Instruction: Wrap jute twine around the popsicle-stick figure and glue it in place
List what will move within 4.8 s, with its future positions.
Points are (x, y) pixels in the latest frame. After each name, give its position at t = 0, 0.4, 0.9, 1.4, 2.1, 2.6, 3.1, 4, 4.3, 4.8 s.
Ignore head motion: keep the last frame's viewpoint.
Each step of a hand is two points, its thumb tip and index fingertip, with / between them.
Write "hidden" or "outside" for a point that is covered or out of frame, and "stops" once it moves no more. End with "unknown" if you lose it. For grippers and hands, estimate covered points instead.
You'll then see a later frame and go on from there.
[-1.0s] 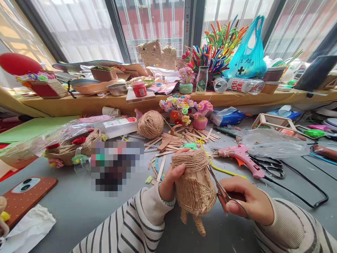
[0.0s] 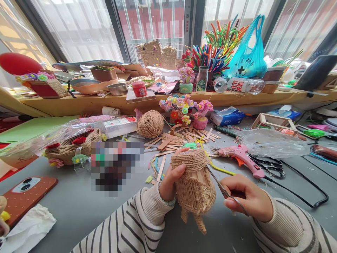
small metal scissors: (223, 191) (222, 191) (222, 189) (220, 189) (222, 190) (223, 190) (223, 188) (225, 188) (227, 188) (232, 187)
right hand: (223, 202)/(236, 202) (220, 200)/(235, 200) (222, 200)/(233, 208) (218, 199)/(231, 206) (224, 200)/(234, 208) (228, 200)/(234, 210) (223, 198)/(236, 203) (226, 194)/(237, 204) (231, 199)/(238, 209) (232, 189)/(244, 203)

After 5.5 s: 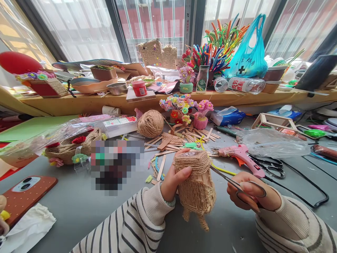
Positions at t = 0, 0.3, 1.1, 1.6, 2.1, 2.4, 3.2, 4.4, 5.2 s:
twine-wrapped popsicle-stick figure: (196, 182) (195, 182) (194, 181) (182, 164) (191, 177) (194, 187) (195, 188) (195, 183) (195, 176)
small metal scissors: (237, 186) (236, 185) (240, 188) (215, 168) (213, 172) stops
short piece of jute twine: hidden hidden hidden hidden hidden hidden (212, 168) (235, 156) (261, 143)
left hand: (190, 168)/(191, 148) (189, 167)/(190, 149) (185, 163)/(191, 148) (169, 145)/(184, 145) (181, 156)/(195, 154) (185, 163)/(203, 162) unknown
right hand: (236, 186)/(250, 202) (236, 187)/(247, 199) (254, 189)/(250, 204) (214, 170)/(216, 174) (212, 171)/(209, 157) (212, 175)/(208, 164) (213, 177)/(208, 171) (232, 159)/(231, 161) (255, 146)/(255, 149)

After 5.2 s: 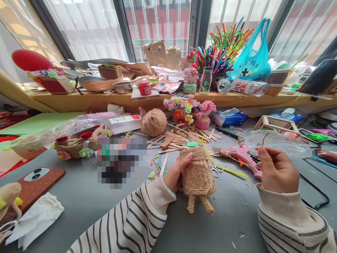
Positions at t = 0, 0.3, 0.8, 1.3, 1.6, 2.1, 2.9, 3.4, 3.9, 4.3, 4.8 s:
twine-wrapped popsicle-stick figure: (197, 173) (197, 174) (201, 180) (203, 183) (204, 184) (204, 185) (204, 186) (204, 187) stops
short piece of jute twine: (263, 143) (240, 148) (220, 170) (214, 175) (213, 176) (214, 177) (215, 178) (214, 182) stops
left hand: (195, 153)/(198, 150) (192, 151)/(203, 158) (198, 160)/(195, 154) (201, 163)/(196, 155) (207, 169)/(197, 156) (208, 173)/(197, 156) (206, 171)/(198, 156) (211, 181)/(198, 155) (210, 181)/(199, 155) stops
right hand: (257, 146)/(257, 149) (243, 154)/(240, 155) (228, 172)/(223, 170) (222, 175)/(218, 173) (221, 175)/(218, 175) (221, 177)/(219, 178) (221, 180)/(219, 181) (218, 182)/(220, 184) stops

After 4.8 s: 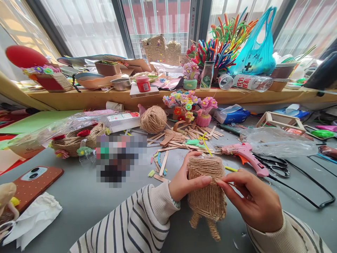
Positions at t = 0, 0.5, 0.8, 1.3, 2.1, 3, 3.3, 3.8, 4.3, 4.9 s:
twine-wrapped popsicle-stick figure: (206, 188) (205, 188) (206, 189) (206, 189) (206, 191) (179, 155) (189, 162) (190, 165) stops
short piece of jute twine: (215, 181) (215, 180) (218, 180) (223, 177) (222, 178) (219, 173) (225, 163) (239, 162) (229, 173) (228, 176)
left hand: (213, 180)/(202, 155) (211, 177)/(202, 155) (208, 174)/(203, 155) (200, 172)/(206, 152) (201, 175)/(205, 154) (166, 138)/(180, 135) (178, 146)/(187, 146) (179, 148)/(193, 148) stops
right hand: (220, 182)/(221, 184) (220, 182)/(221, 184) (225, 180)/(224, 182) (232, 178)/(230, 180) (229, 179)/(228, 180) (216, 167)/(218, 170) (223, 161)/(225, 162) (250, 148)/(245, 150) (244, 158)/(237, 166) (244, 153)/(249, 157)

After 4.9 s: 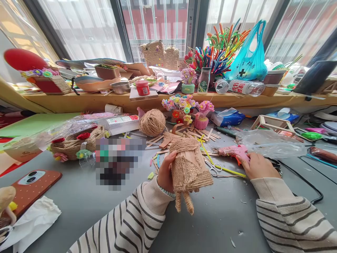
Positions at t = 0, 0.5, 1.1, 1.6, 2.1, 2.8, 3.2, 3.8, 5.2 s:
twine-wrapped popsicle-stick figure: (190, 167) (190, 167) (196, 174) (198, 175) (199, 175) (198, 174) (198, 174) (199, 174) (197, 171)
pink hot glue gun: (239, 153) (238, 148) (245, 141) (244, 149) (241, 152) (241, 153) (242, 153) (243, 153) (247, 153)
left hand: (177, 151)/(191, 150) (179, 151)/(191, 153) (196, 160)/(192, 153) (199, 167)/(193, 154) (202, 167)/(193, 154) (202, 167)/(192, 153) (202, 166)/(192, 153) (201, 165)/(192, 153) (199, 163)/(191, 153)
right hand: (239, 155)/(245, 159) (243, 153)/(240, 154) (238, 152)/(247, 144) (235, 158)/(247, 148) (232, 160)/(245, 158) (235, 161)/(246, 159) (237, 160)/(247, 159) (238, 161)/(247, 156) (239, 160)/(252, 168)

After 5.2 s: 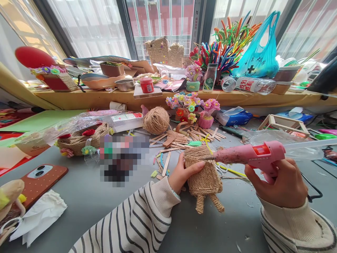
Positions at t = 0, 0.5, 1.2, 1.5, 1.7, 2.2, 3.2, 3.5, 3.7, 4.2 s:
left hand: (205, 163)/(196, 152) (205, 162)/(196, 151) (204, 161)/(199, 151) (204, 161)/(200, 152) (204, 160)/(200, 151) (202, 159)/(198, 150) (198, 158)/(195, 148) stops
right hand: (247, 162)/(262, 170) (248, 162)/(270, 179) (248, 162)/(269, 178) (249, 162)/(269, 178) (249, 161)/(269, 176) (249, 161)/(266, 170) (251, 161)/(266, 172) (251, 161)/(265, 169) (250, 161)/(263, 168) (251, 160)/(263, 159)

